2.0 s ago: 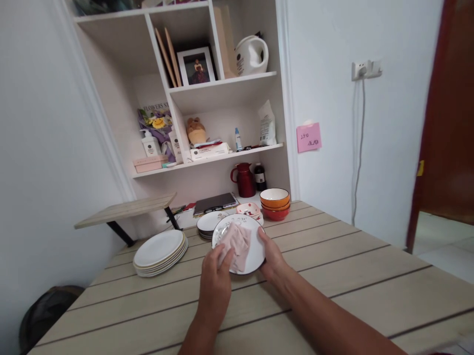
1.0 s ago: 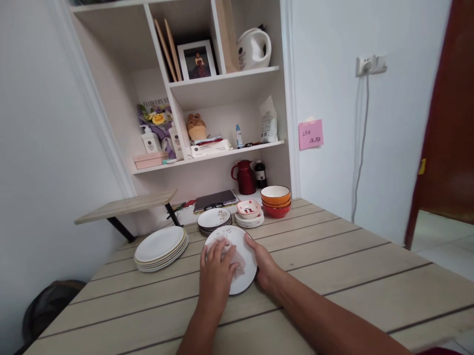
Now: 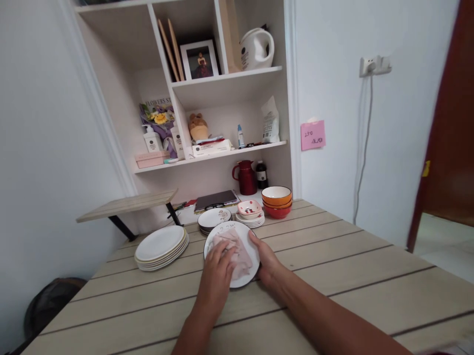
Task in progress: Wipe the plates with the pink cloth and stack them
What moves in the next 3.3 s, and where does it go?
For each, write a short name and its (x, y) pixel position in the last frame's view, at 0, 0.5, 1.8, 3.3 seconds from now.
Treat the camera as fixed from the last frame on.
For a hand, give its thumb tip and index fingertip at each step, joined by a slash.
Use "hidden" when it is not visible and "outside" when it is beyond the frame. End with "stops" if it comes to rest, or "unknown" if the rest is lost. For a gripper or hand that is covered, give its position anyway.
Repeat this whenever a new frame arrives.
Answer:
pink cloth: (232, 252) (230, 258) (229, 251) (244, 260)
white floral plate with dark rim: (232, 254) (225, 269) (233, 254) (233, 253)
left hand: (231, 263)/(237, 249) (233, 265)/(241, 249) (231, 265)/(238, 250) (242, 276)/(256, 260)
right hand: (247, 233)/(233, 241) (237, 239)/(227, 245) (248, 234)/(236, 241) (248, 234)/(235, 245)

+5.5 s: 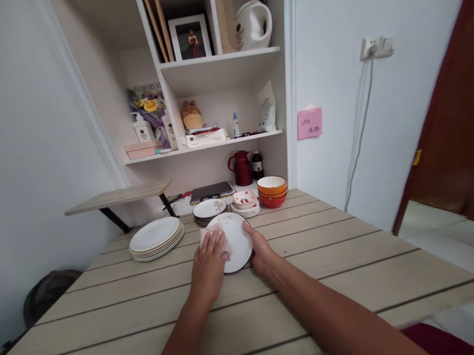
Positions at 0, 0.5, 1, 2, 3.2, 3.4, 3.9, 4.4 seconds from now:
pink cloth: (213, 241) (222, 243) (219, 244) (213, 245) (228, 251) (233, 251) (223, 247) (243, 260)
white floral plate with dark rim: (229, 243) (229, 241) (227, 242) (226, 246) (227, 241) (229, 240) (221, 255) (222, 245)
left hand: (221, 255)/(224, 235) (227, 258)/(233, 240) (226, 254)/(231, 240) (222, 258)/(224, 238) (219, 248)/(222, 241) (228, 258)/(235, 244) (215, 251)/(219, 235) (239, 259)/(246, 248)
right hand: (242, 223)/(232, 229) (244, 222)/(233, 228) (241, 223)/(231, 230) (239, 224)/(229, 232) (244, 223)/(230, 229) (245, 222)/(231, 228) (232, 229)/(224, 237) (239, 225)/(224, 236)

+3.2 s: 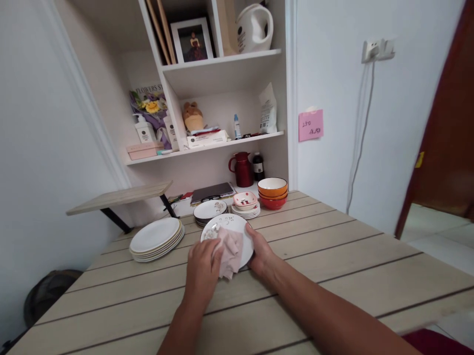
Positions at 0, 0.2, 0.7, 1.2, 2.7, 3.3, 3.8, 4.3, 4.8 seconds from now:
pink cloth: (228, 252) (234, 252) (224, 249) (244, 262) (218, 251) (235, 257) (221, 260) stops
white floral plate with dark rim: (227, 243) (230, 242) (222, 256) (223, 246) (223, 250) (223, 247) stops
left hand: (219, 250)/(223, 242) (229, 260)/(235, 245) (215, 253)/(220, 236) (239, 261)/(247, 250) (210, 254)/(215, 239) (225, 263)/(235, 246) (217, 259)/(221, 244) stops
right hand: (245, 225)/(231, 230) (246, 224)/(232, 230) (233, 230)/(224, 238) (239, 226)/(225, 238) (237, 231)/(229, 236) stops

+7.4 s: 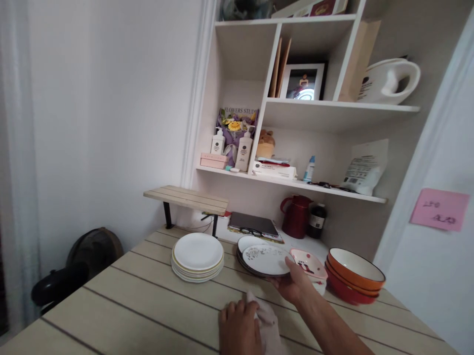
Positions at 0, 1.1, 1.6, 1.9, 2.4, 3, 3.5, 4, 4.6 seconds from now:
pink cloth: (264, 321) (268, 321) (271, 335) hidden hidden hidden hidden hidden (274, 340)
white floral plate with dark rim: (267, 259) (261, 250) stops
plain white plate: (198, 250) (198, 250) (198, 250) (198, 250) (199, 253) (205, 254) (210, 255) (208, 254) (227, 264)
left hand: (253, 328)/(259, 310) (260, 330)/(265, 314) (266, 332)/(265, 320) (263, 331)/(265, 323) (260, 324)/(266, 323) (264, 330)/(266, 326) (264, 326)/(268, 325) (269, 330)/(271, 326) (266, 333)/(268, 324)
right hand: (282, 259)/(277, 254) (273, 263)/(277, 264) (239, 261)/(236, 270) (220, 253)/(219, 256) (216, 254)/(217, 257) unknown

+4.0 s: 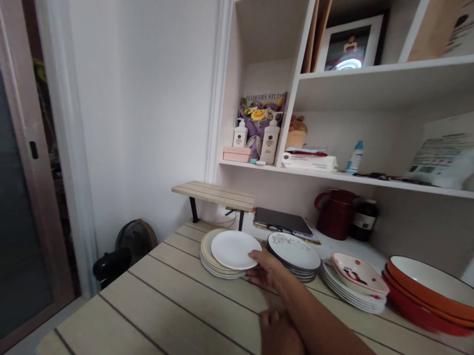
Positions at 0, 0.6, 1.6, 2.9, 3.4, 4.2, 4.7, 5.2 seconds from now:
pink cloth: hidden (318, 354) (292, 344) hidden (258, 286) outside (296, 311) (322, 330)
plain white plate: (236, 249) (259, 263) (329, 323) (332, 342) (333, 344) (329, 348) (335, 349) outside
left hand: (313, 342)/(312, 336) (308, 343)/(308, 333) (286, 296)/(283, 289) unknown
right hand: (248, 251)/(247, 255) (276, 270)/(275, 253) (353, 339)/(335, 299) (354, 346)/(320, 318) (352, 340)/(324, 317) (352, 326)/(325, 320) (359, 324)/(318, 313) (353, 328)/(318, 316)

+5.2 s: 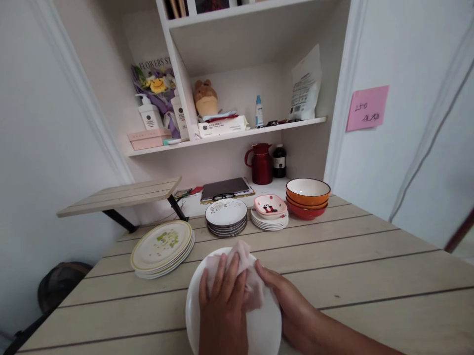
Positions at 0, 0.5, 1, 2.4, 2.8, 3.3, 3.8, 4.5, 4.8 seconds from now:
pink cloth: (237, 275) (254, 285) (227, 274) (238, 274) (241, 282) (261, 273) (248, 267) (239, 258) (249, 275)
plain white plate: (233, 308) (243, 270) (243, 276) (239, 295) (244, 276) (242, 291) (243, 278) stops
left hand: (236, 291)/(250, 270) (252, 305)/(265, 286) (231, 289)/(239, 266) (237, 292)/(242, 264) (241, 304)/(250, 275) (257, 287)/(273, 265) (249, 277)/(258, 260) (244, 270)/(248, 252) (253, 284)/(263, 268)
right hand: (254, 260)/(236, 265) (265, 250)/(245, 257) (264, 250)/(246, 256) (259, 254)/(242, 260) (265, 249)/(246, 254) (262, 245)/(241, 255) (264, 242)/(243, 248) stops

